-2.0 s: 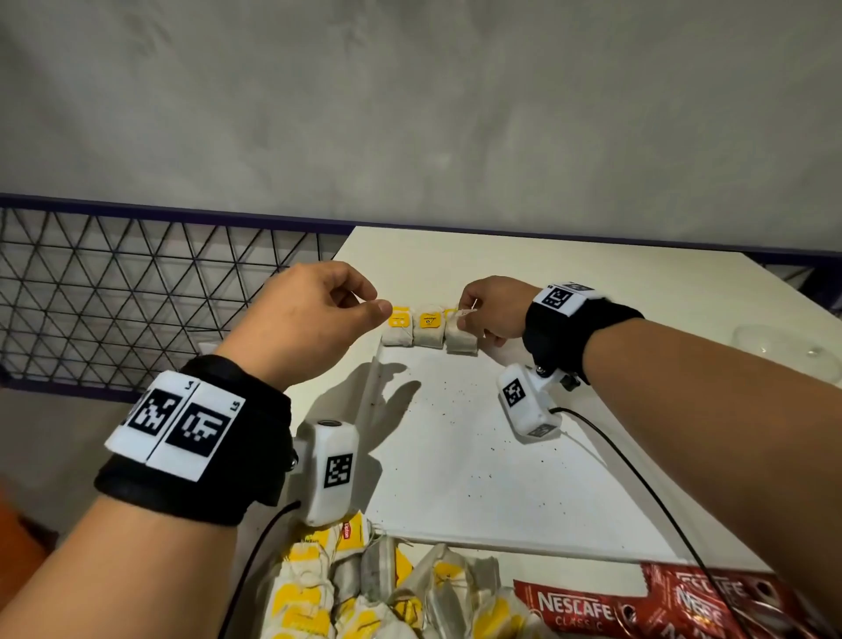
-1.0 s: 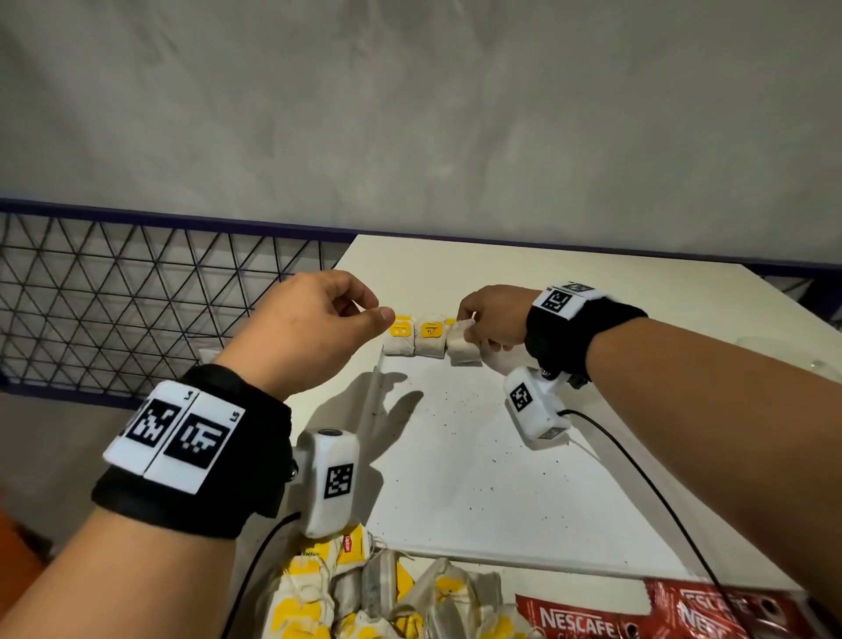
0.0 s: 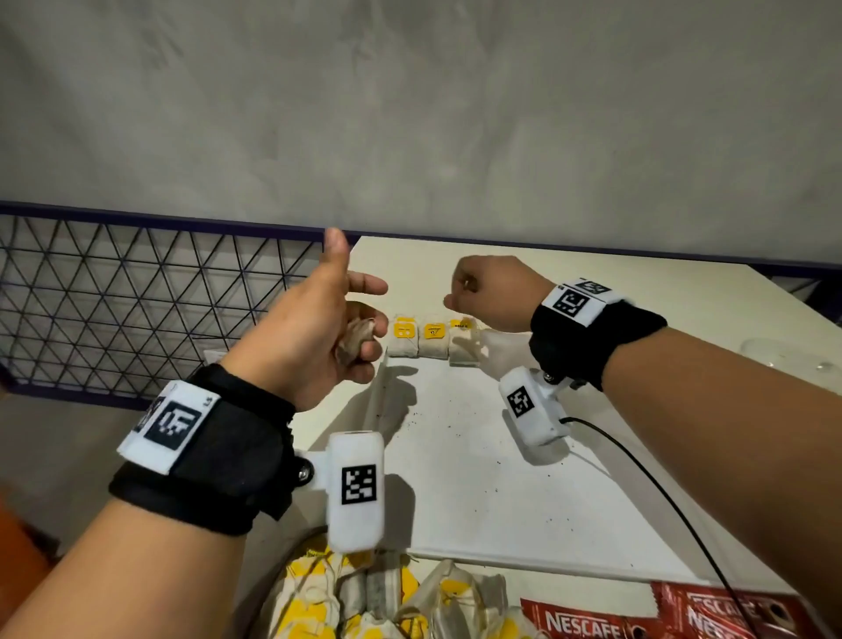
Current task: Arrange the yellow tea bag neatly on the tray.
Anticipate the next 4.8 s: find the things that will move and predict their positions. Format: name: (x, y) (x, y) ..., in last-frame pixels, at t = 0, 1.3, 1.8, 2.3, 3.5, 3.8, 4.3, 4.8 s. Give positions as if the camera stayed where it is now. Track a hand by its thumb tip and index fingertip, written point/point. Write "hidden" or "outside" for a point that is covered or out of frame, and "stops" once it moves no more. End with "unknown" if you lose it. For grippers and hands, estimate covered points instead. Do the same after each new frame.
plain white tea bag: (353, 341) (415, 298) (426, 301) (431, 348) (439, 348) stops
bunch of yellow-tagged tea bags: hidden hidden hidden hidden outside outside outside (533, 572)
left hand: (339, 222)/(388, 291) (421, 312)/(415, 315) (411, 320)/(401, 332) (370, 381)/(350, 399) (377, 283)/(355, 296) (443, 556)/(433, 520) outside (569, 620)/(549, 582)
right hand: (445, 299)/(459, 297) (422, 288)/(433, 287) (422, 279)/(429, 280) (437, 331)/(433, 334) (405, 335)/(417, 335) (453, 513)/(443, 497) outside (615, 616)/(583, 548)

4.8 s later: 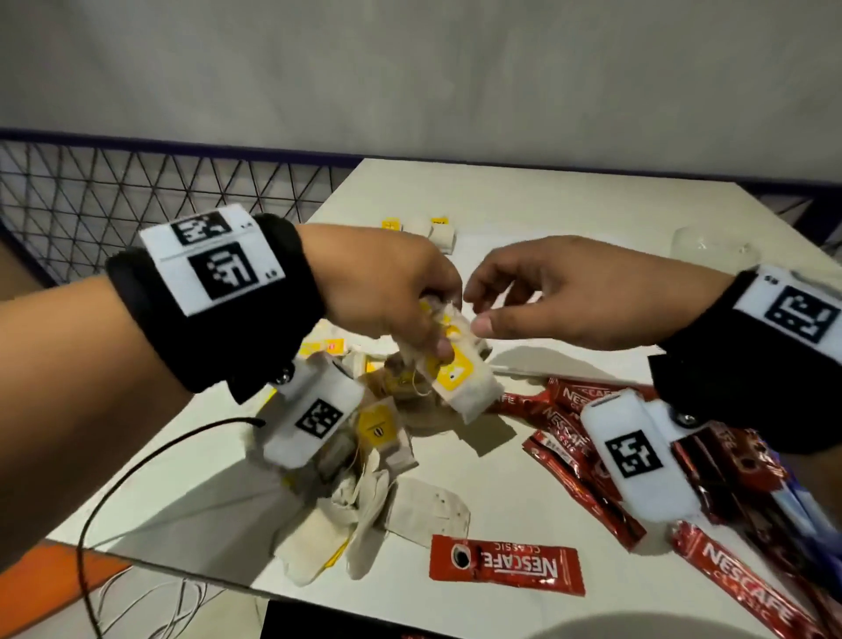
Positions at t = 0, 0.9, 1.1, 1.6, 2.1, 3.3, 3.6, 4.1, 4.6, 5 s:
bunch of yellow-tagged tea bags: (457, 365) (432, 261) (441, 252) (419, 213) (368, 183) (342, 192) (345, 193) (351, 193) (362, 190) (361, 206)
tea bag with yellow tag: hidden hidden hidden hidden (432, 170) (386, 222) (381, 229) (386, 233) (364, 208) (364, 208)
left hand: (453, 352)/(443, 330) (440, 225)/(468, 220) (447, 247)/(463, 218) (432, 201)/(423, 176) (368, 158)/(366, 148) (345, 174)/(357, 166) (348, 170)/(359, 163) (353, 170)/(360, 163) (371, 156)/(368, 164) (377, 172)/(380, 181)
right hand: (465, 323)/(464, 306) (446, 238)/(430, 220) (446, 230)/(444, 227) (423, 188)/(436, 193) (432, 146)/(427, 153) (395, 216)/(394, 216) (390, 221)/(388, 219) (385, 222)/(405, 217) (357, 157)/(375, 173) (373, 141)/(378, 146)

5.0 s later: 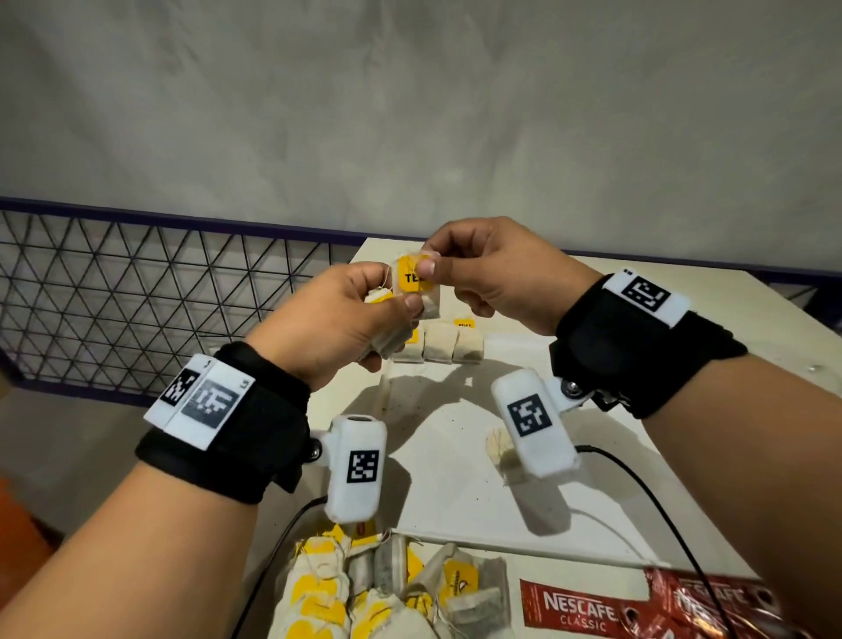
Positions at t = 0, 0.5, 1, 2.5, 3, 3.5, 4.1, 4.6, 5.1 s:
bunch of yellow-tagged tea bags: (388, 320) (372, 317) (369, 316) (380, 329) (370, 323) (375, 307) (365, 298) (367, 290) hidden
tea bag with yellow TEA tag: (417, 283) (463, 321) (470, 356) stops
tea bag with yellow and red tag: hidden hidden hidden (399, 316) (410, 314) (411, 309) (414, 303) (422, 287) (418, 288)
left hand: (421, 297)/(420, 304) (406, 306)/(401, 309) (405, 303)/(398, 307) (402, 359)/(411, 301) (395, 339)/(405, 301) (403, 328)/(402, 265) (386, 286)/(386, 259) (421, 278)/(410, 296) (411, 292)/(396, 315)
right hand: (418, 264)/(426, 271) (462, 314)/(467, 320) (470, 349)/(475, 345) (398, 317)/(403, 306) (412, 309)/(407, 292) (409, 307)/(412, 290) (416, 312)/(416, 307) (420, 302)/(430, 300) (421, 276)/(426, 283)

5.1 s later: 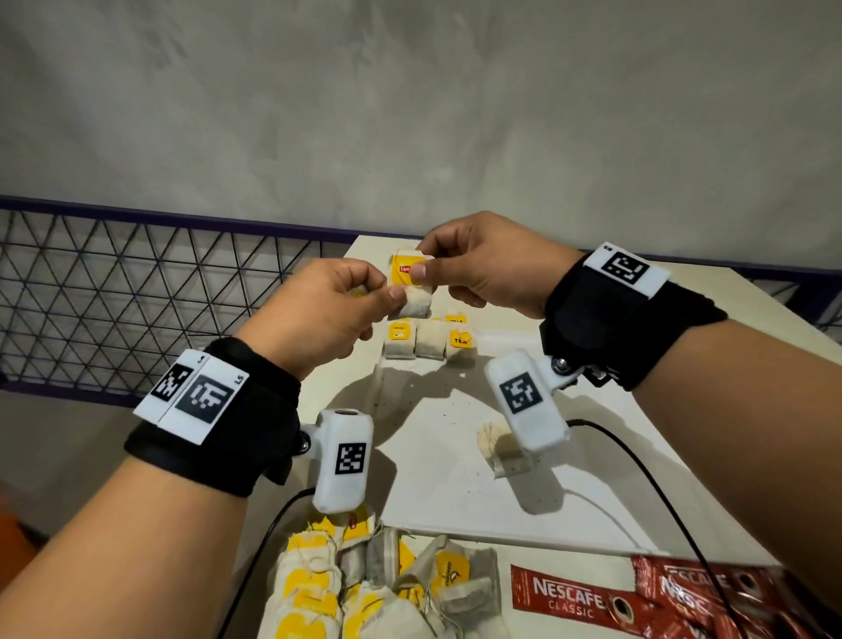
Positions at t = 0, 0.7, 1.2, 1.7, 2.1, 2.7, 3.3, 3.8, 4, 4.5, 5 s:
tea bag with yellow and red tag: (409, 282) (430, 353) stops
tea bag with yellow tag: hidden hidden hidden hidden (361, 300) (380, 297) (398, 350) stops
tea bag with yellow tag: hidden hidden hidden hidden hidden hidden hidden hidden hidden (369, 327) (426, 339)
left hand: (402, 287)/(388, 310) (363, 377)/(366, 385) (370, 359)/(366, 371) (371, 254)/(385, 312) (369, 274)/(375, 296) (396, 297)/(380, 300) (389, 398)/(349, 402) (386, 400)/(344, 415) (384, 326)/(355, 373) (339, 201)/(402, 295) (448, 292)/(439, 315)
right hand: (412, 272)/(417, 278) (431, 344)/(433, 342) (429, 337)/(443, 327) (376, 316)/(374, 318) (373, 285)/(377, 286) (388, 281)/(393, 280) (400, 335)/(403, 336) (400, 340)/(417, 335) (395, 308)/(416, 307) (374, 315)/(368, 288) (427, 290)/(437, 289)

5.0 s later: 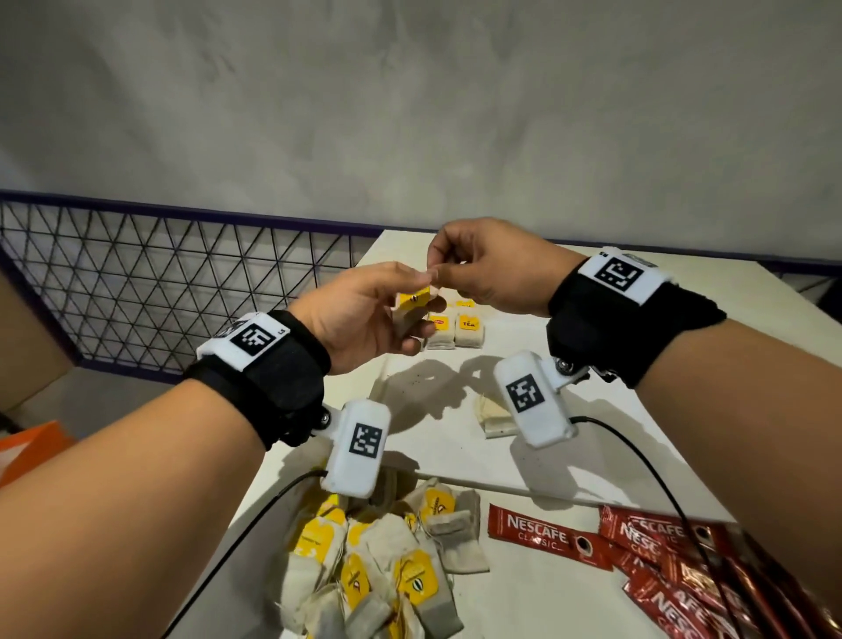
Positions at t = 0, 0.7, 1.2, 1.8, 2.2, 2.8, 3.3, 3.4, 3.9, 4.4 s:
tea bag with yellow tag: (413, 308) (431, 277) (466, 322) (470, 333) stops
bunch of yellow-tagged tea bags: (316, 543) (316, 543) (316, 543) (316, 543) (316, 543) (316, 543) (316, 543) (316, 543) (329, 499) (340, 382)
left hand: (438, 273)/(432, 293) (430, 287)/(434, 286) (387, 360)/(364, 368) (392, 371)/(365, 381) (380, 370)/(369, 376) (383, 368)/(367, 378) (360, 430)/(346, 422) (340, 479)/(340, 449) (325, 572)/(346, 493) (352, 430)/(352, 382)
right hand: (425, 273)/(432, 272) (429, 263)/(433, 268) (464, 312)/(465, 314) (469, 326)/(477, 318) (428, 323)/(417, 326) (428, 326)/(420, 319) (466, 414)/(468, 390) (437, 427)/(435, 404) (367, 535)/(361, 513) (378, 385)/(376, 365)

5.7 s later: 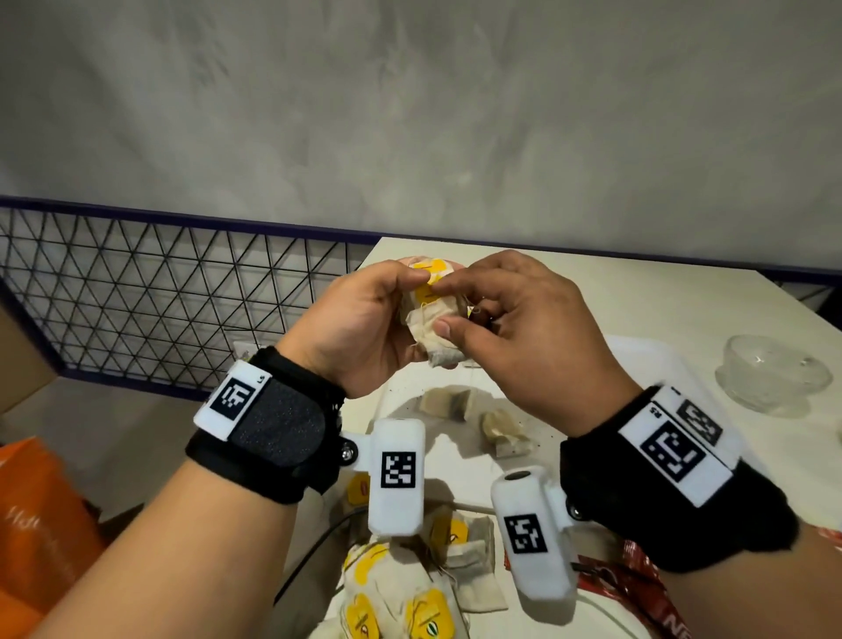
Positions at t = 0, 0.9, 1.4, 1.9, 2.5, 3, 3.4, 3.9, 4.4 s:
bunch of yellow-tagged tea bags: (435, 311) (438, 278) (426, 296) (409, 303) (415, 301) (409, 288) (399, 282) (384, 265) (389, 276)
plain white tea bag: hidden (481, 281) (473, 273) (479, 351) (476, 358) (470, 362) stops
tea bag with yellow tag: hidden hidden hidden hidden hidden (412, 292) (415, 285) (424, 265) (427, 276)
left hand: (426, 278)/(468, 276) (443, 246)/(465, 246) (453, 274)/(455, 286) (435, 281)/(435, 295) (439, 278)/(436, 291) (409, 229)/(422, 263) (389, 205)/(425, 258) (407, 243)/(418, 257) (425, 273)/(415, 295)
right hand: (440, 319)/(428, 282) (487, 262)/(492, 267) (472, 259)/(472, 260) (485, 341)/(479, 340) (480, 342)/(491, 339) (413, 283)/(418, 257) (419, 284)/(411, 245) (425, 271)/(439, 265) (429, 264)/(429, 269)

